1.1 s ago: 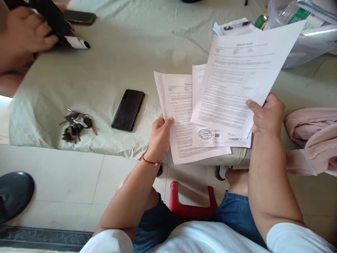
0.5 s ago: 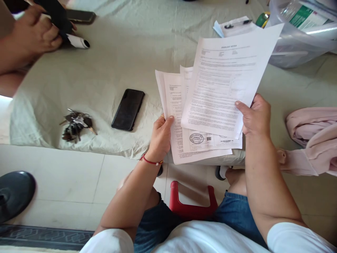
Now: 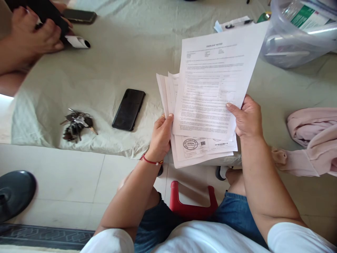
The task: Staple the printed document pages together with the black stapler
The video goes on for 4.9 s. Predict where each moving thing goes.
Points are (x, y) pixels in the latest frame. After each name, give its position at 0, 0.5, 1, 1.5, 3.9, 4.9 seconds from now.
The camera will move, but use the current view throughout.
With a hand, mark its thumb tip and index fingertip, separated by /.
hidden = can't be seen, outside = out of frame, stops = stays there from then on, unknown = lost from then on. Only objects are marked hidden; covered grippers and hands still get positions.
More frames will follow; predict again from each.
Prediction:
printed document pages: (205, 102) (202, 104) (200, 109) (201, 108) (223, 108) (244, 95)
left hand: (175, 111)/(178, 115) (166, 106)/(177, 111) (171, 110)/(172, 117) (175, 111)/(176, 115) (187, 116)/(179, 110) (202, 131)/(196, 127)
right hand: (223, 103)/(229, 96) (218, 106)/(222, 98) (220, 104)/(218, 103) (219, 107)/(218, 105) (243, 120)/(240, 110) (243, 128)/(246, 117)

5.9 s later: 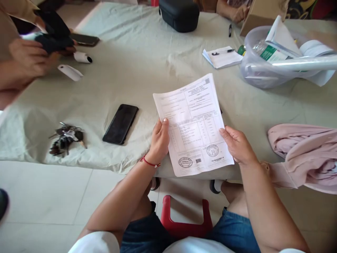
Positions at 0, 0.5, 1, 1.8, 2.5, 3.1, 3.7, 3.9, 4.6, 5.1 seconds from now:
printed document pages: (194, 126) (197, 163) (201, 169) (202, 173) (201, 175) (196, 173) (192, 182) (190, 182) (192, 184) (193, 186)
black stapler: hidden (213, 107) (213, 107) (213, 107) (213, 107) (211, 110) (203, 122) (204, 122) (202, 126) (200, 126)
left hand: (168, 117)/(172, 118) (192, 139)/(191, 149) (191, 136)/(186, 145) (189, 134)/(182, 144) (191, 139)/(187, 147) (187, 140)/(181, 150) (186, 142)/(181, 152) (186, 143)/(180, 151) (188, 144)/(184, 153) (187, 145)/(185, 152)
right hand: (218, 131)/(220, 139) (230, 119)/(223, 113) (205, 124)/(199, 127) (194, 129)/(187, 123) (195, 125)/(196, 133) (212, 112)/(211, 108) (205, 120)/(205, 117) (208, 112)/(213, 104) (200, 122)/(201, 113) (193, 118)/(200, 110)

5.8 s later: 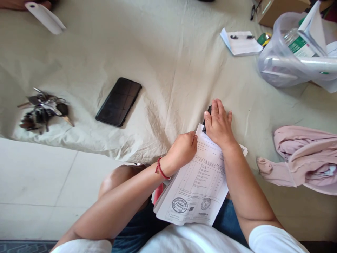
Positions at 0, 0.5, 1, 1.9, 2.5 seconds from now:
printed document pages: (197, 177) (196, 174) (197, 167) (192, 126) (203, 112)
black stapler: (208, 118) (210, 117) (223, 97) (229, 96) (229, 96)
left hand: (195, 135)/(193, 144) (192, 136)/(189, 142) (196, 139)/(189, 145) (167, 100)/(164, 106) (183, 118)/(186, 119)
right hand: (205, 112)/(210, 100) (202, 115)/(208, 100) (224, 109)/(225, 98) (211, 117)/(214, 117) (222, 109)/(224, 109)

